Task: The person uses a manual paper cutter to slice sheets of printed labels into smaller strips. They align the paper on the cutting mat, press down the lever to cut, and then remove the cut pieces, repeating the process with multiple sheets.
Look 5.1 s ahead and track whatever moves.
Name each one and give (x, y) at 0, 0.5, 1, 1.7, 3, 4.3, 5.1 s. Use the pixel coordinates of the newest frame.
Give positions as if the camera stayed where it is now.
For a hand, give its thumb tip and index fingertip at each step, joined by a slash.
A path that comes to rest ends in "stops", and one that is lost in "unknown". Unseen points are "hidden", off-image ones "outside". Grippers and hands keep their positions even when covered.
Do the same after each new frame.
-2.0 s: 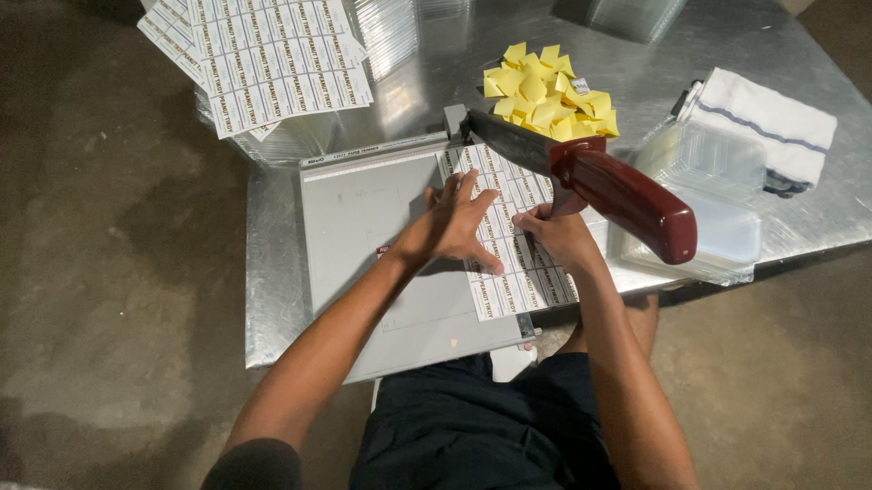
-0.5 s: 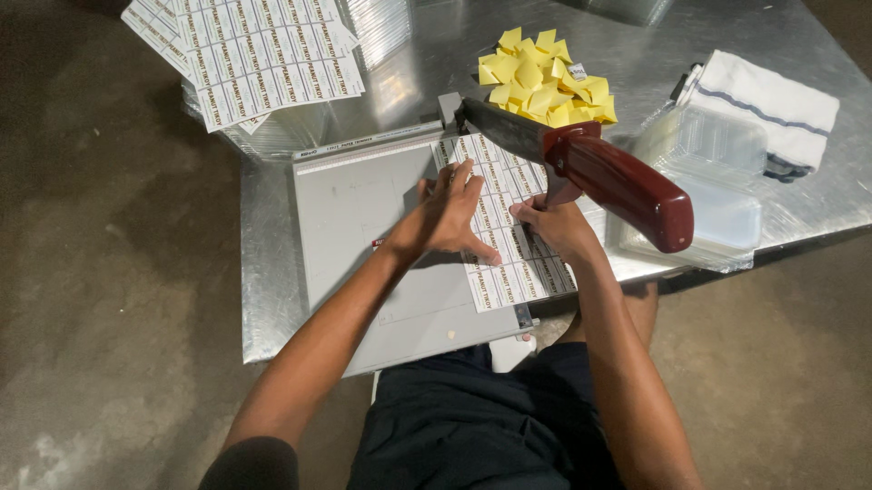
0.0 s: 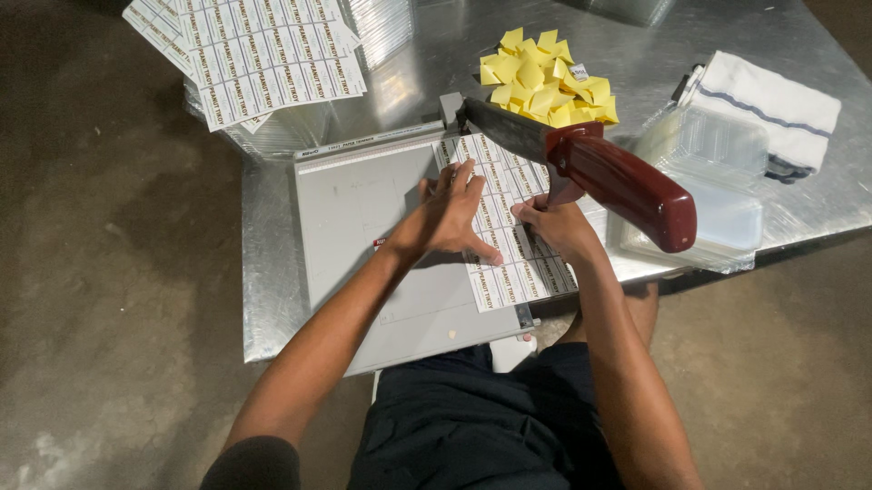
paper cutter blade lever with red handle: (575, 155) (575, 155) (575, 155) (575, 155) (575, 155) (529, 267) (517, 269)
right hand: (514, 208)/(523, 218) (513, 208)/(521, 218) (514, 208)/(521, 219) (513, 209)/(520, 218) (514, 208)/(522, 219) (562, 354)/(572, 316) (543, 370)/(558, 339)

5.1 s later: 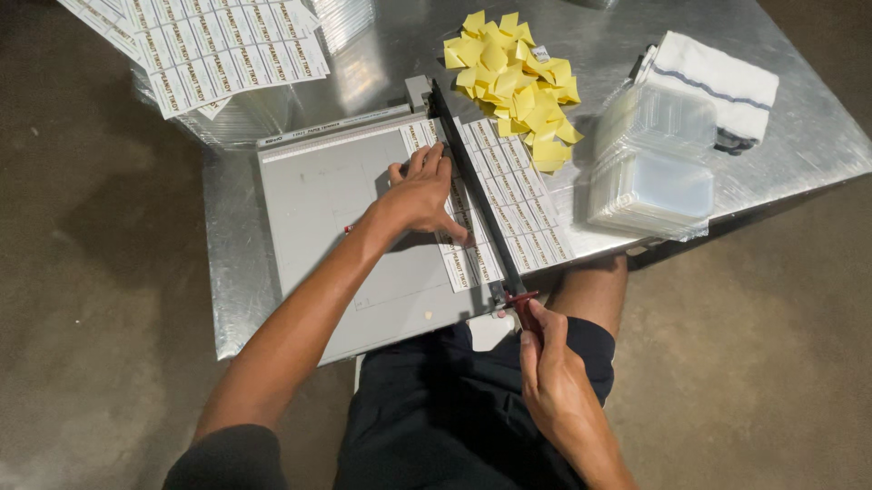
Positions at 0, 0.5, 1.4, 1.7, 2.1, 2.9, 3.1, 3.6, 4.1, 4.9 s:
paper cutter blade lever with red handle: (496, 242) (494, 241) (495, 241) (507, 229) (538, 127) stops
right hand: (526, 336)/(538, 307) (524, 338)/(537, 308) (536, 336)/(543, 303) (559, 317)/(552, 284) (674, 139)/(613, 111) (464, 179)/(473, 189) stops

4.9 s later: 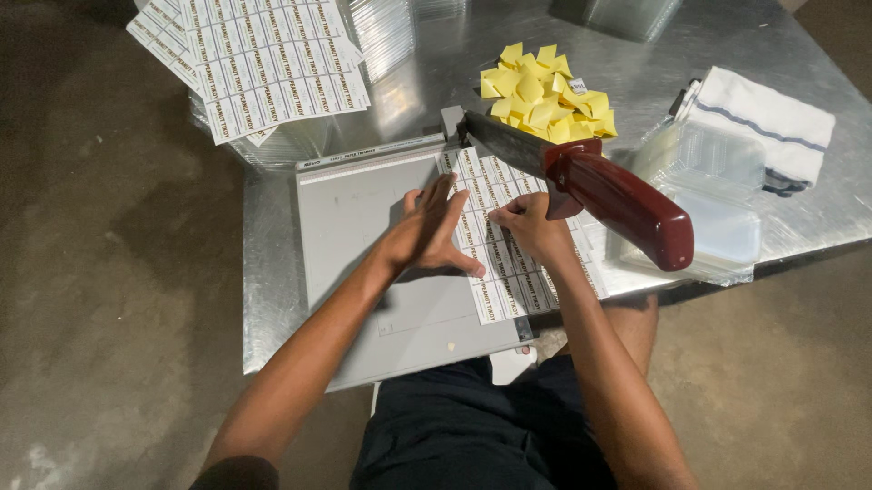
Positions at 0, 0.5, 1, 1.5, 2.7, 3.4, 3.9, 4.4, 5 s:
paper cutter blade lever with red handle: (574, 171) (574, 171) (574, 171) (574, 171) (574, 171) (574, 171) (574, 171) (574, 171) (538, 242)
left hand: (480, 282)/(457, 191) (493, 276)/(471, 185) (495, 275)/(474, 185) (495, 274)/(474, 184) (495, 272)/(472, 183) stops
right hand: (493, 213)/(504, 219) (506, 209)/(515, 220) (509, 209)/(519, 221) (510, 209)/(518, 220) (509, 207)/(519, 220) (508, 207)/(520, 222) (510, 208)/(520, 221) (646, 156)/(592, 157) (606, 344)/(582, 280)

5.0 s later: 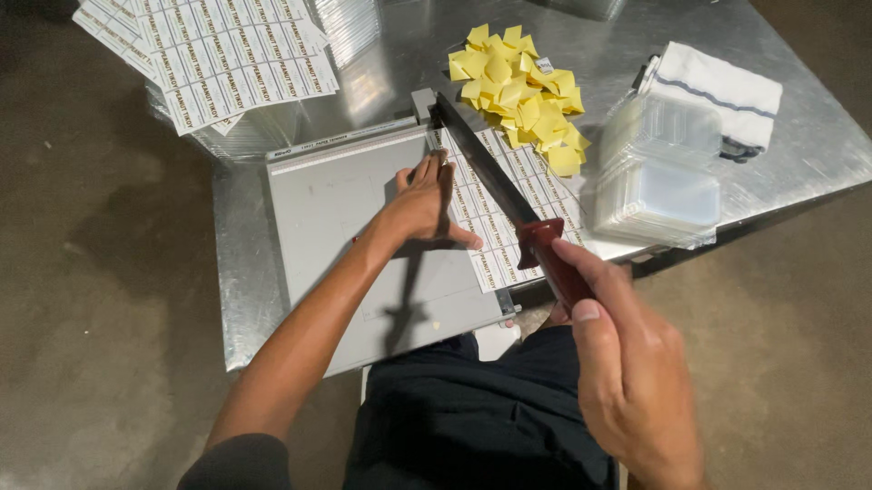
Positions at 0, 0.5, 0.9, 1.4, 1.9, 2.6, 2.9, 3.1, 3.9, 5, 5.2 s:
paper cutter blade lever with red handle: (520, 211) (516, 234) (508, 246) (503, 248) (503, 249) (498, 251) (499, 252) (500, 249) (548, 122) stops
left hand: (477, 253)/(446, 162) (477, 253)/(443, 164) (474, 254)/(443, 165) (473, 252)/(442, 164) (472, 250)/(445, 165) (472, 249)/(443, 163) (472, 250)/(443, 163) (471, 251)/(444, 164) (474, 252)/(446, 163) (491, 222)/(451, 157) (473, 195)/(439, 172)
right hand: (592, 297)/(566, 241) (573, 332)/(570, 281) (556, 349)/(560, 307) (546, 359)/(555, 325) (543, 356)/(551, 328) (539, 360)/(549, 330) (539, 361)/(546, 332) (552, 361)/(559, 335) (697, 139)/(671, 86) (535, 278)/(538, 275) (534, 277)/(538, 275)

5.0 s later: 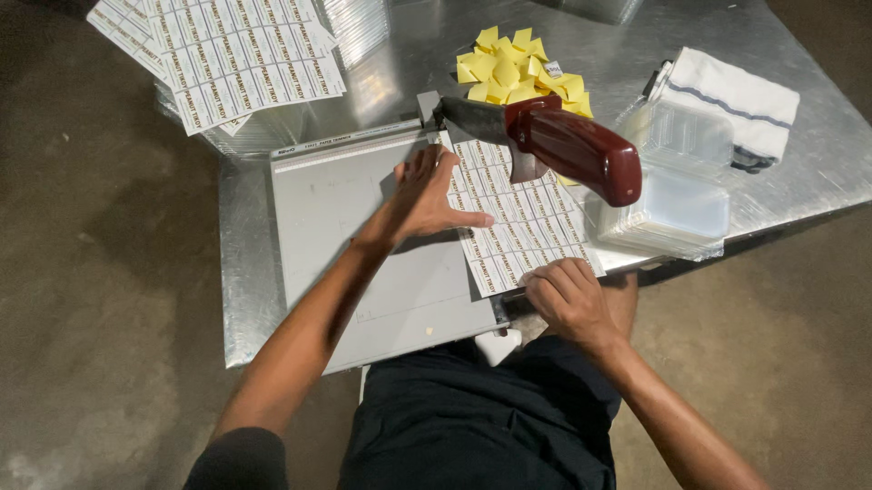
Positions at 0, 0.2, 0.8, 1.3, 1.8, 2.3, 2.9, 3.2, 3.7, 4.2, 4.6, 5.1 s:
printed label sheet: (518, 210) (518, 210) (513, 215) (492, 229) (461, 228) (420, 231) (400, 225) (398, 223) (402, 221) (400, 221) stops
small folded yellow paper: hidden hidden hidden (530, 209) (530, 209) (530, 209) (530, 209) (510, 202) (515, 183) stops
thin white paper trimmings: (591, 255) (591, 255) (591, 255) (591, 255) (591, 255) (558, 249) hidden hidden hidden hidden hidden hidden
left hand: (490, 229)/(453, 162) (470, 201)/(439, 177) (473, 289)/(481, 301) (423, 266)/(434, 268) (393, 246)/(395, 250) (324, 226)/(325, 232) (302, 213)/(303, 221) (300, 209)/(298, 217) (307, 196)/(303, 206) (306, 198)/(301, 206) (309, 203)/(299, 210) (308, 201)/(334, 181)
right hand: (531, 286)/(534, 283) (529, 285)/(533, 283) (508, 287)/(515, 287) (445, 284)/(450, 276) (410, 280)/(434, 253) (550, 260)/(561, 245) (523, 152)/(530, 135) (531, 225)/(531, 209) (511, 195)/(508, 205) (483, 198)/(484, 196) (483, 198)/(484, 194) (482, 193)/(483, 188)

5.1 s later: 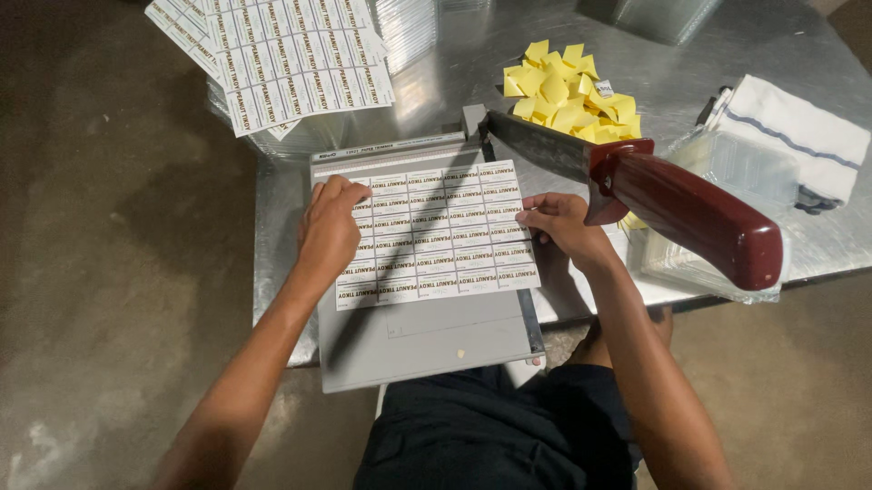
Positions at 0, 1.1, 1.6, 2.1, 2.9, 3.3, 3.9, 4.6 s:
left hand: (341, 214)/(369, 195) (402, 226)/(368, 200) stops
right hand: (521, 215)/(521, 209) (513, 142)/(511, 148) (507, 157)/(515, 149) (526, 239)/(532, 210) (545, 266)/(540, 258) (545, 277)/(543, 268) (540, 268)/(543, 263) (545, 265)/(542, 252)

